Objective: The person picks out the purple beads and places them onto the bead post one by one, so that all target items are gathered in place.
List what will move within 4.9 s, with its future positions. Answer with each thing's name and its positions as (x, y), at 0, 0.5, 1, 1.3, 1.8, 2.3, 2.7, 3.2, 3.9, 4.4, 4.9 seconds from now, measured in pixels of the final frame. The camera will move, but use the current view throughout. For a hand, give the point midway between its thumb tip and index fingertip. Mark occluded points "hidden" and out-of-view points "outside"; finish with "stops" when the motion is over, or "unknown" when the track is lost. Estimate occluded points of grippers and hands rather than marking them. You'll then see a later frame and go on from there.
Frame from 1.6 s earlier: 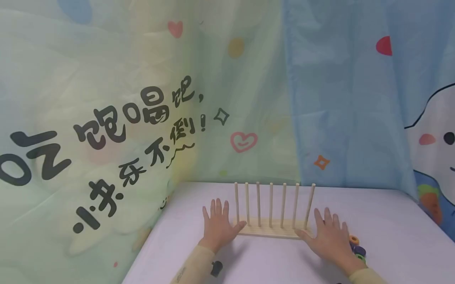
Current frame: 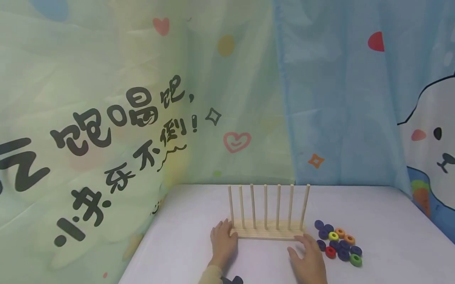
purple bead: (321, 245) (321, 245) (321, 245) (320, 245) (309, 249) (307, 250) (300, 246) (294, 246) (282, 242) (277, 239) (269, 224)
right hand: (296, 240) (308, 238) (320, 239) (322, 241) (311, 243) (308, 247) (302, 244) (297, 244) (285, 239) (280, 236) (271, 222)

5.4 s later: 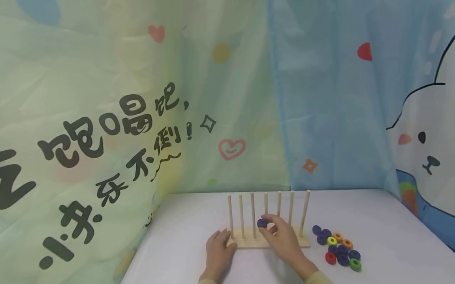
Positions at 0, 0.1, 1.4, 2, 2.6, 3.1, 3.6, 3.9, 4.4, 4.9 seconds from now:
purple bead: (262, 223) (260, 222) (241, 198) (237, 192) (232, 189) (230, 191) (230, 194) (239, 225) stops
right hand: (265, 220) (263, 219) (243, 199) (239, 194) (235, 191) (233, 193) (233, 197) (233, 196) (239, 191) (251, 206)

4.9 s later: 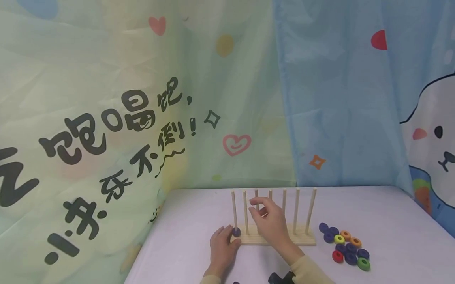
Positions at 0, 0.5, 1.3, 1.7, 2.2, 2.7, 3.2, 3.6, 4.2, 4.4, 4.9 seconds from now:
right hand: (255, 203) (267, 217) (281, 238) (287, 244) (300, 243) (320, 237) (336, 242) (346, 246) (357, 254) (357, 255) (353, 256)

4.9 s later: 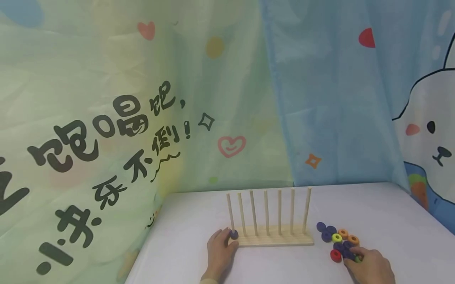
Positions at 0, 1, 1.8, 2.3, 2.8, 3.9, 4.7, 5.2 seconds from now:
purple bead: (348, 255) (338, 243) (315, 246) (298, 254) (289, 257) (278, 259) (280, 255) (276, 245)
right hand: (351, 255) (341, 241) (315, 243) (300, 251) (291, 254) (280, 256) (282, 253) (279, 240)

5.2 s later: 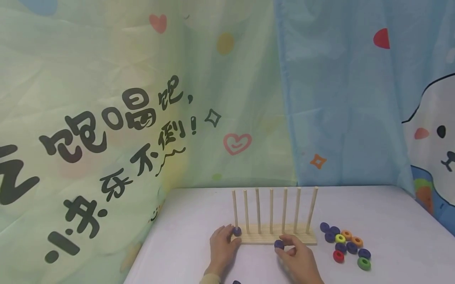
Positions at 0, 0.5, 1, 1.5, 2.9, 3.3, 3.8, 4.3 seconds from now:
purple bead: (279, 245) (274, 234) (271, 227) (267, 220) (256, 202) (254, 195) (247, 191) (240, 188)
right hand: (282, 240) (276, 230) (273, 224) (270, 217) (260, 200) (257, 193) (250, 190) (243, 186)

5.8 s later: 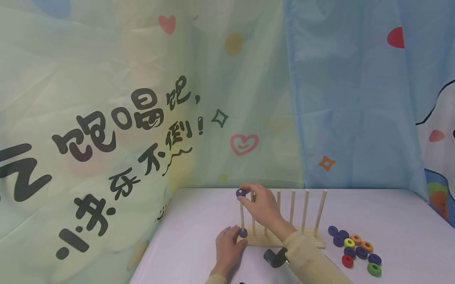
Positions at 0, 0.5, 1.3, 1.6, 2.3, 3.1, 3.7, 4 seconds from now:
purple bead: (241, 192) (242, 193) (243, 228) stops
right hand: (245, 191) (245, 192) (246, 190) (247, 197) (258, 218) (270, 232) (283, 240) (289, 239)

